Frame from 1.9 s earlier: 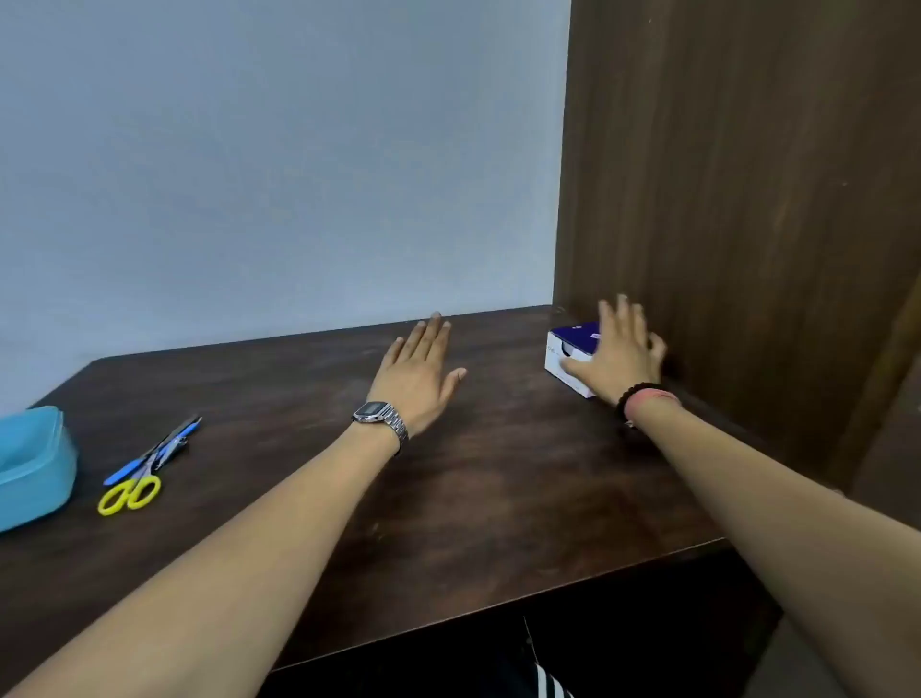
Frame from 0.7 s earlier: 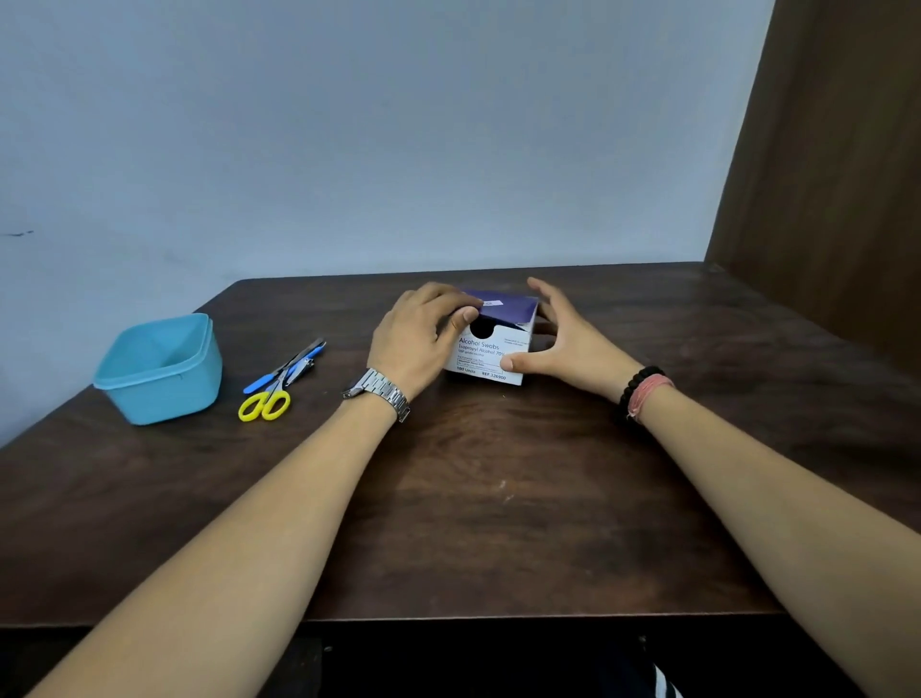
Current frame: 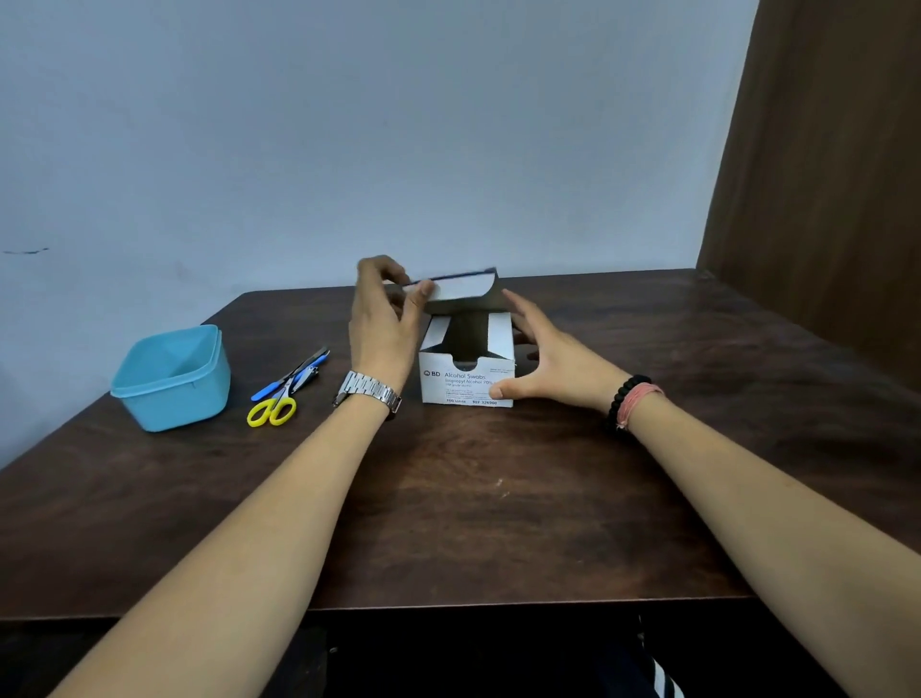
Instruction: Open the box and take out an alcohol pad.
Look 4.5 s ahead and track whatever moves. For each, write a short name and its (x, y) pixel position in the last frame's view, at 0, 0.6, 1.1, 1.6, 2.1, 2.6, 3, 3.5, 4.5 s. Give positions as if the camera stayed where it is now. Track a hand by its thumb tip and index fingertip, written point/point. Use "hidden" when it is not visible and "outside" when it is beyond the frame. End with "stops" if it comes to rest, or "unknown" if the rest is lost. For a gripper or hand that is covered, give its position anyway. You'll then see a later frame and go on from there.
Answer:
purple and white alcohol swab box: (468, 360) (479, 350) (479, 344) (469, 346) (466, 354) (479, 351) (473, 359) stops
small printed alcohol pad packet: hidden (472, 366) (472, 366) (472, 366) (466, 365) (562, 310) (533, 348) (548, 325) (466, 303)
left hand: (428, 276)/(405, 275) (468, 335)/(452, 267) (451, 327)/(446, 256) (438, 322)/(433, 262) (442, 320)/(435, 262) (429, 309)/(422, 283) (432, 327)/(428, 290) (438, 300)/(439, 290) (459, 287)/(464, 296)
right hand: (489, 394)/(503, 289) (482, 341)/(488, 311) (489, 334)/(513, 276) (506, 318)/(481, 318) (467, 353)/(477, 346) (571, 308)/(561, 286) (532, 346)/(492, 331) (554, 321)/(536, 305) (495, 328)/(503, 292)

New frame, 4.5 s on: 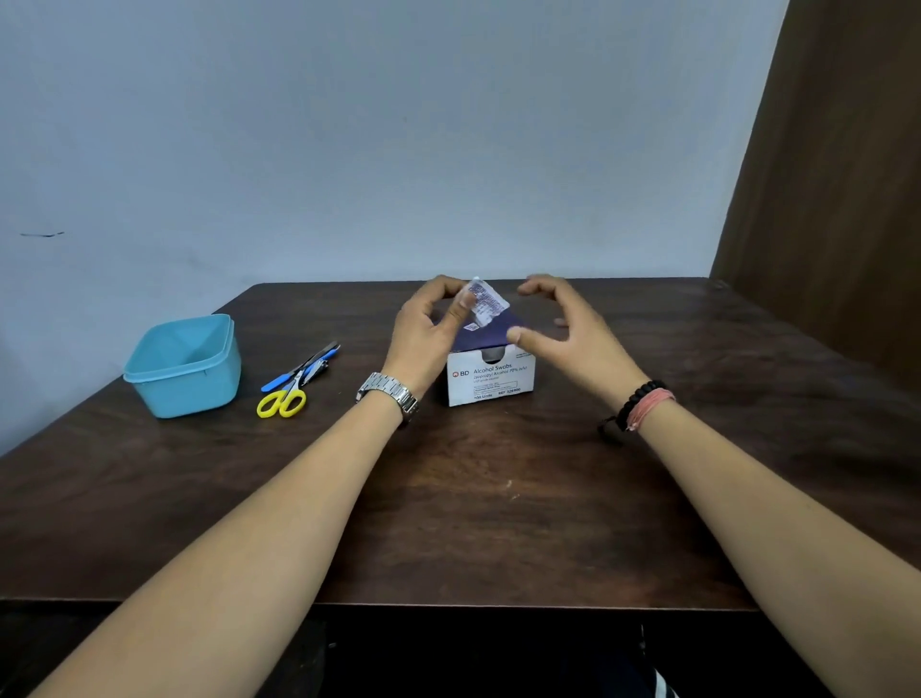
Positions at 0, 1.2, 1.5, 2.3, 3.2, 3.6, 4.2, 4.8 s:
purple and white alcohol swab box: (489, 360) (799, 342) (807, 344) stops
small printed alcohol pad packet: (482, 304) (481, 303) (487, 315) (487, 334) (492, 326) stops
left hand: (475, 288)/(480, 297) (468, 298)/(474, 304) (474, 309)/(477, 315) (480, 333)/(474, 328) (502, 347)/(489, 329) (496, 341)/(489, 329) (476, 331)/(480, 323) (479, 330)/(482, 320)
right hand: (510, 330)/(519, 294) (781, 358)/(835, 333) (701, 318)/(755, 271) (487, 353)/(486, 327) (497, 338)/(496, 320) (498, 335)/(503, 317) (495, 339)/(495, 323) (509, 334)/(518, 326)

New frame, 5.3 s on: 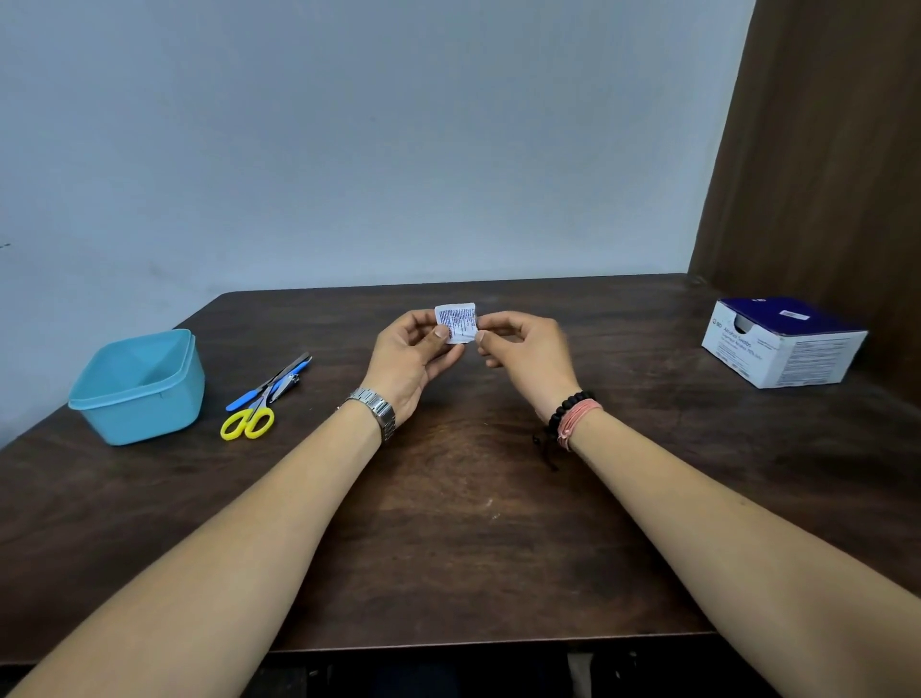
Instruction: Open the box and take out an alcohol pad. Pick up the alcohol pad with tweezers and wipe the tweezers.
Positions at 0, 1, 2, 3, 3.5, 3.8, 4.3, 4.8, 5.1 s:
small printed alcohol pad packet: (456, 322) (463, 333) (474, 331) (451, 332) (408, 297) (318, 299) (186, 439) (178, 475) (178, 475)
white alcohol pad: hidden hidden hidden (498, 324) (484, 336) (471, 343) (465, 350) (457, 358) (455, 360)
left hand: (447, 330)/(448, 321) (455, 338)/(457, 325) (460, 338)/(461, 327) (437, 329)/(439, 320) (392, 307)/(391, 301) (300, 310)/(301, 298) (170, 436)/(182, 433) (189, 444)/(200, 445) (241, 368)/(262, 370)
right hand: (483, 333)/(475, 324) (478, 332)/(484, 323) (475, 334)/(475, 332) (485, 328)/(477, 323) (480, 330)/(463, 334) (466, 333)/(449, 341) (465, 340)/(445, 348) (459, 350)/(448, 354) (455, 352)/(445, 356)

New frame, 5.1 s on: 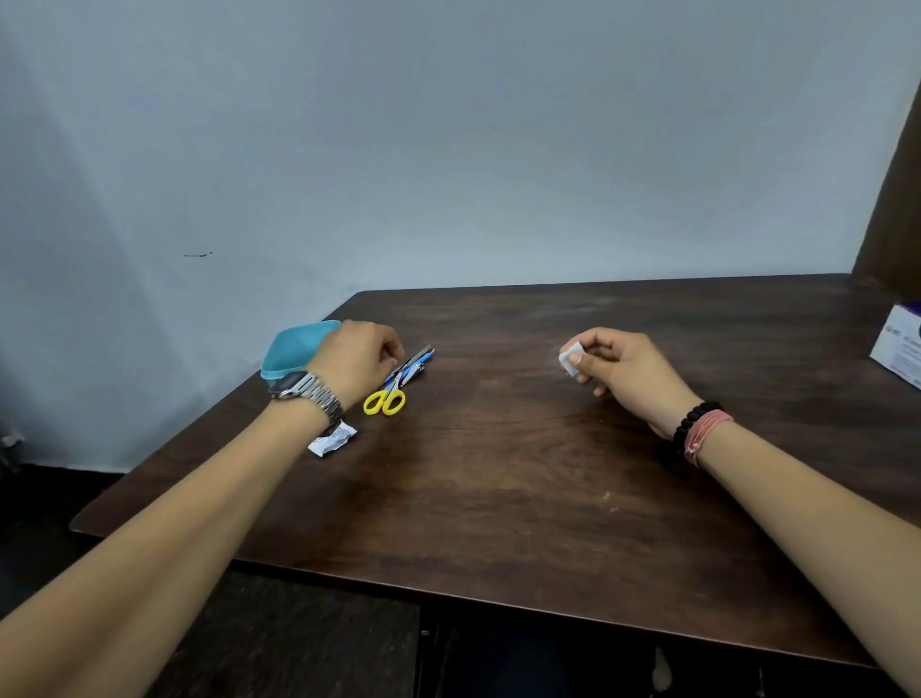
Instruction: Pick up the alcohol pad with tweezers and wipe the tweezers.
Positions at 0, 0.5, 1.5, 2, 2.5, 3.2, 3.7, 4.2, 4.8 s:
white alcohol pad: (571, 358) (565, 361) (564, 364) (562, 367) (593, 345) (583, 356) (595, 354) stops
metal tweezers: hidden hidden (437, 339) (480, 302) (578, 347) (567, 342) stops
left hand: (382, 354)/(397, 358) (426, 350)/(419, 349) (424, 347)/(434, 342) (479, 300)/(486, 296) (579, 339)/(580, 323) (566, 336)/(566, 321) stops
right hand: (571, 350)/(562, 354) (565, 354)/(557, 357) (564, 358)/(555, 358) (566, 360)/(556, 357) (596, 340)/(603, 338) (579, 355)/(576, 341) (576, 370)/(578, 346) (569, 380)/(571, 344) (579, 369)/(583, 344)

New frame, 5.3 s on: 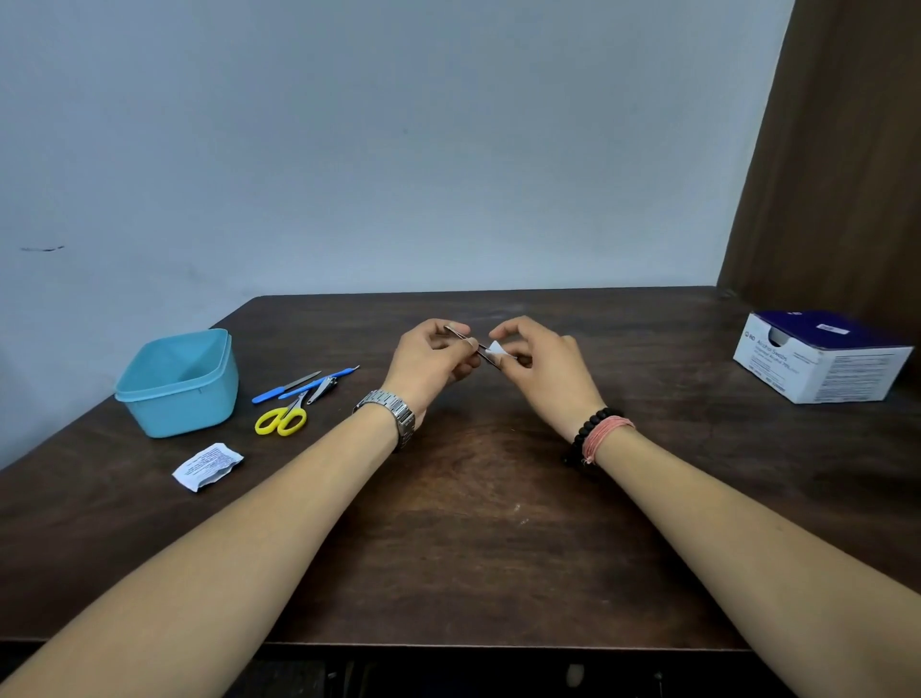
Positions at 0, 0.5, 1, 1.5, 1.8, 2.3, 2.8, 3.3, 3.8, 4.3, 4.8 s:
left hand: (472, 344)/(469, 334) (478, 336)/(484, 340) (460, 323)/(468, 332) (457, 326)/(461, 322) (457, 329)/(464, 321) (451, 327)/(462, 314) (467, 334)/(475, 324) (475, 343)/(481, 334) stops
right hand: (495, 353)/(492, 342) (497, 352)/(497, 353) (498, 355)/(497, 355) (506, 350)/(504, 345) (502, 355)/(499, 351) (507, 359)/(500, 353) (497, 368)/(492, 364) (496, 360)/(496, 356) (496, 359)/(494, 357) (499, 351)/(494, 346) (491, 358)/(490, 355)

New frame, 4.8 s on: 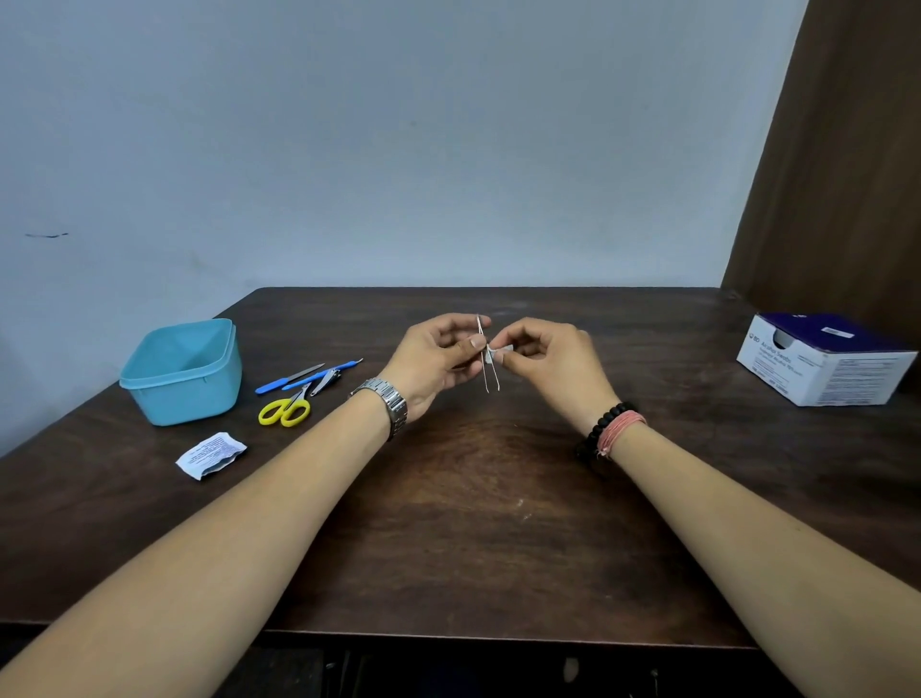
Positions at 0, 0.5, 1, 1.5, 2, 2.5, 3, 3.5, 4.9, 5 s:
left hand: (483, 340)/(489, 324) (485, 337)/(488, 334) (485, 337)/(486, 333) (476, 326)/(478, 323) (469, 325)/(470, 315) (474, 320)/(469, 318) (474, 323)/(467, 321) (481, 327)/(475, 324) (482, 322)/(472, 334) (480, 321)/(470, 335)
right hand: (495, 354)/(494, 351) (498, 351)/(497, 346) (499, 346)/(505, 325) (499, 361)/(500, 341) (498, 354)/(498, 336) (494, 350)/(497, 330) (497, 351)/(494, 337) (491, 358)/(495, 347) (496, 357)/(492, 355) (499, 353)/(490, 353)

